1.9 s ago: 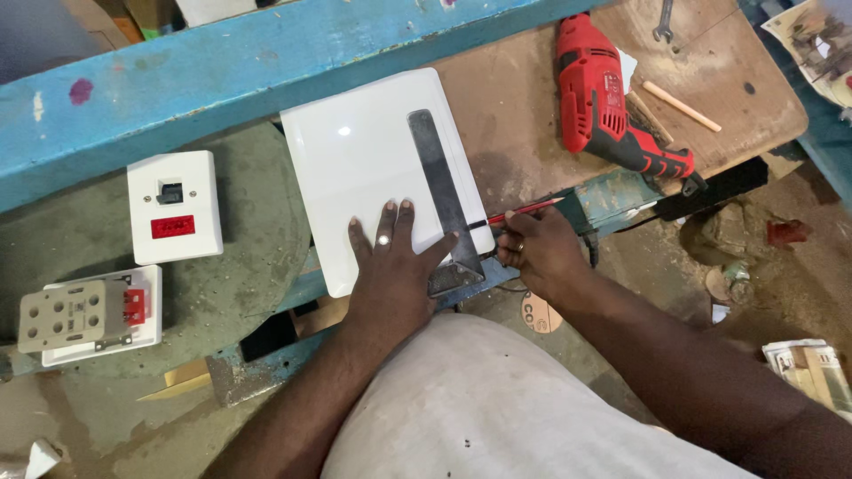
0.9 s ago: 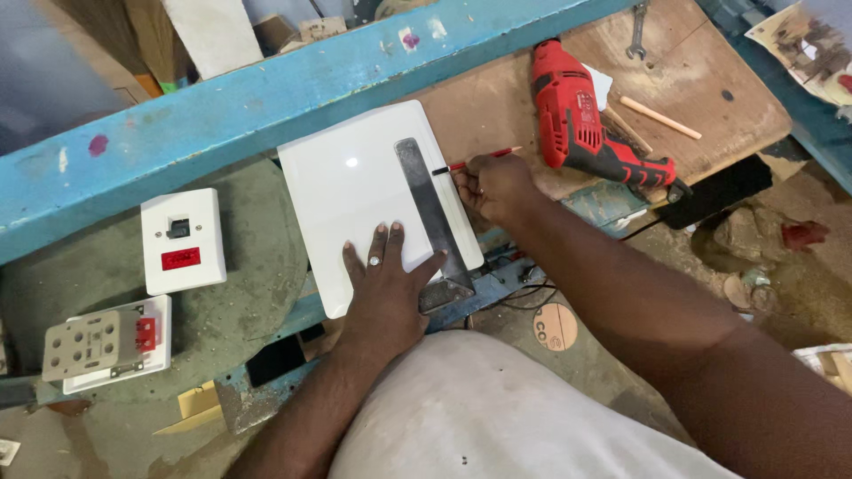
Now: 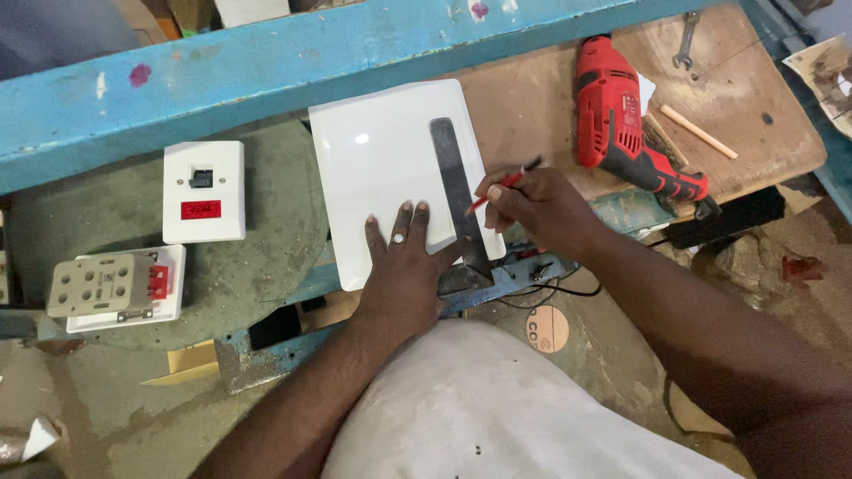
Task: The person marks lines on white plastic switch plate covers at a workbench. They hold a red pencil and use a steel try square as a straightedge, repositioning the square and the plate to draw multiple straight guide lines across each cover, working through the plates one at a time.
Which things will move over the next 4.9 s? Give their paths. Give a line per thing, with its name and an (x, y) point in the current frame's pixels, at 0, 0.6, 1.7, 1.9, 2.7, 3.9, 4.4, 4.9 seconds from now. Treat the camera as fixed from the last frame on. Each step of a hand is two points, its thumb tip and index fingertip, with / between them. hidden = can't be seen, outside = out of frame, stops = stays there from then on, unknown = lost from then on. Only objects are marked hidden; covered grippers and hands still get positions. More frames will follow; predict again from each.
steel try square: (461, 210) (462, 212) (467, 212) (464, 206) (469, 206) (468, 207) (414, 201) (334, 235)
red pencil: (503, 185) (465, 198) (459, 140) (463, 191) (467, 100) (464, 123) (477, 175) (489, 220)
left hand: (448, 297)/(466, 238) (440, 302)/(466, 240) (437, 292)/(467, 244) (435, 286)/(466, 241) (437, 278)/(473, 235) (433, 277)/(470, 237) (424, 286)/(414, 215) (345, 328)/(328, 266)
right hand: (485, 194)/(484, 202) (456, 214)/(464, 214) (450, 173)/(455, 174) (455, 206)/(460, 206) (454, 115)/(459, 123) (445, 143)/(448, 141) (807, 453)/(713, 469) (718, 444)/(652, 435)

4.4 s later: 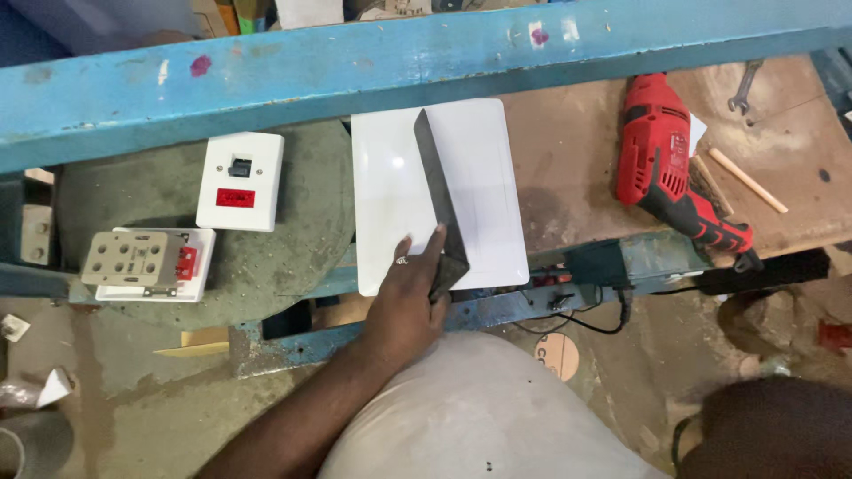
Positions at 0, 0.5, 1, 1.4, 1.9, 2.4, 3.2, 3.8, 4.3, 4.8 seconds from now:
large white plastic cover plate: (438, 196) (438, 196) (423, 212) (502, 220) (473, 276) (441, 310) (473, 312) (485, 312) (463, 300) (491, 379)
steel try square: (443, 210) (358, 236) (314, 269) (254, 297) (196, 346) (242, 350) (215, 277) hidden hidden hidden
red pencil: (511, 192) (517, 240) (522, 282) (652, 243) (443, 185) (326, 173) (536, 358) (478, 361) (432, 300) (511, 406)
left hand: (442, 298)/(441, 225) (357, 331)/(349, 266) (317, 373)/(303, 315) (268, 403)/(247, 359) (231, 459)/(197, 428) (266, 468)/(248, 426) (299, 366)/(310, 376) unknown
right hand: outside outside (497, 289)/(493, 299) (618, 251)/(618, 228) (446, 211)/(438, 183) (340, 188)/(331, 173) (528, 368)/(527, 361) (477, 370)/(476, 362) (434, 300)/(428, 301) (486, 409)/(508, 401)

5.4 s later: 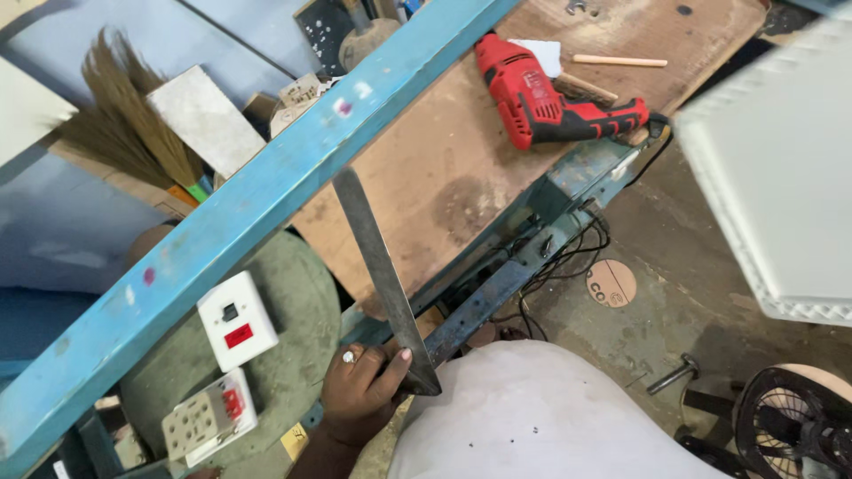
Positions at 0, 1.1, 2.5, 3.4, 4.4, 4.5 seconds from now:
large white plastic cover plate: (805, 173) (400, 245) (432, 278) stops
steel try square: (389, 286) (328, 367) (429, 245) (448, 227) stops
red pencil: hidden (474, 207) (547, 273) (546, 281) (538, 281) (538, 280)
left hand: (413, 376)/(407, 352) (369, 444)/(366, 434) (381, 220)/(364, 223) (403, 191)/(384, 186) (407, 190)/(385, 194) (406, 191)/(384, 194)
right hand: (740, 335)/(746, 290) (461, 241)/(462, 210) (537, 302)/(522, 290) (536, 309)/(521, 300) (530, 309)/(515, 298) (530, 303)/(516, 294)

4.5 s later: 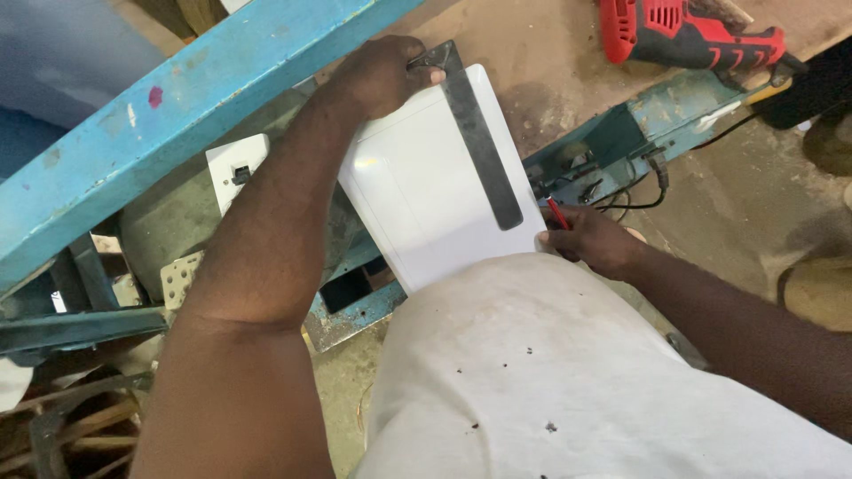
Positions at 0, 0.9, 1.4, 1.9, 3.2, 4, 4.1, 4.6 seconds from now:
steel try square: (477, 130) (464, 128) (462, 127) (458, 135) stops
red pencil: (558, 216) (504, 125) (491, 104) (531, 80) (497, 91) (550, 177) (550, 175) (536, 214)
left hand: (443, 75)/(417, 76) (430, 80)/(410, 69) (419, 81)/(397, 47) (417, 87)/(398, 74) (413, 84)/(388, 51) (410, 86)/(394, 69) stops
right hand: (542, 237)/(530, 225) (480, 142)/(495, 114) (470, 128)/(484, 109) (522, 82)/(504, 89) (488, 92)/(488, 97) (535, 185)/(539, 182) (538, 182)/(541, 176) (520, 230)/(516, 217)

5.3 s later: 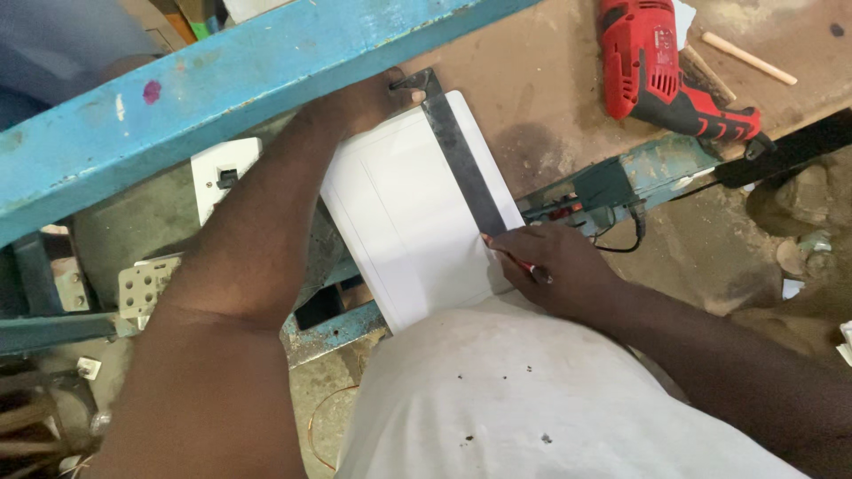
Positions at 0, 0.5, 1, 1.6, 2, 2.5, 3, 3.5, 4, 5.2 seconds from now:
large white plastic cover plate: (426, 213) (426, 213) (426, 213) (425, 205) (439, 171) (421, 163) (407, 158) (401, 157) stops
steel try square: (459, 153) (457, 152) (450, 154) (452, 143) (356, 107) (444, 207) (445, 190) (433, 190) (424, 191) (422, 190)
red pencil: (519, 262) (484, 185) (470, 162) (560, 253) (562, 233) (517, 214) (496, 205) (492, 209) (482, 208) (480, 206)
left hand: (422, 96)/(402, 80) (421, 96)/(401, 75) (419, 98)/(398, 82) (399, 76)/(385, 53) (348, 63)/(352, 72) (421, 284)/(441, 238) (434, 279)/(441, 206) (418, 283)/(433, 206) (410, 283)/(424, 207) (404, 286)/(421, 208)
right hand: (502, 258)/(489, 238) (465, 184)/(458, 170) (453, 171)/(448, 156) (532, 257)/(540, 252) (537, 233)/(547, 233) (516, 236)/(505, 206) (507, 227)/(483, 198) (494, 226)/(479, 203) (479, 229)/(469, 203) (474, 231)/(466, 204)

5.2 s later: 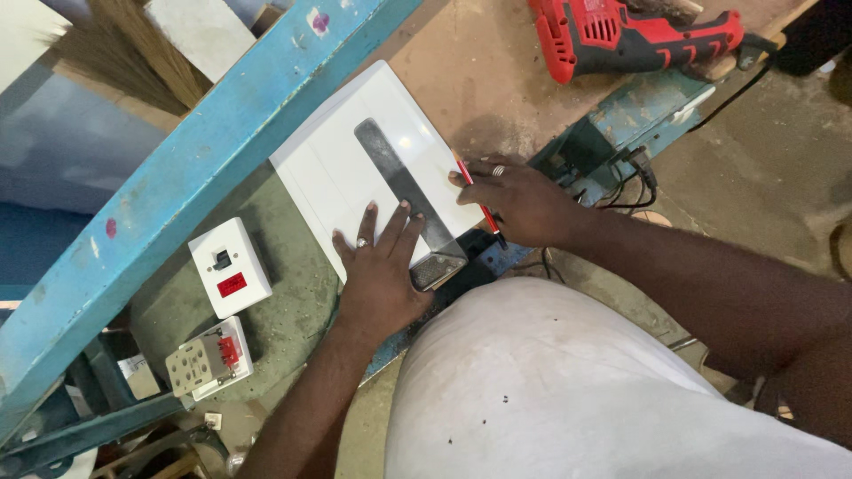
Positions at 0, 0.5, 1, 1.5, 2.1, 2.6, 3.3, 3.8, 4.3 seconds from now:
red pencil: (478, 198) (417, 168) (423, 167) (424, 166) (433, 163) (515, 174) (510, 185) (508, 188) (494, 154)
left hand: (424, 298)/(418, 219) (422, 298)/(419, 216) (425, 295)/(419, 217) (429, 294)/(417, 216) (434, 227)/(391, 157) (438, 225)/(391, 153) stops
right hand: (480, 224)/(462, 201) (419, 204)/(396, 163) (424, 203)/(395, 157) (425, 202)/(397, 156) (438, 180)/(412, 151) (513, 177)/(515, 148) (518, 180)/(522, 178) (518, 183)/(522, 181) (506, 146)/(514, 143)

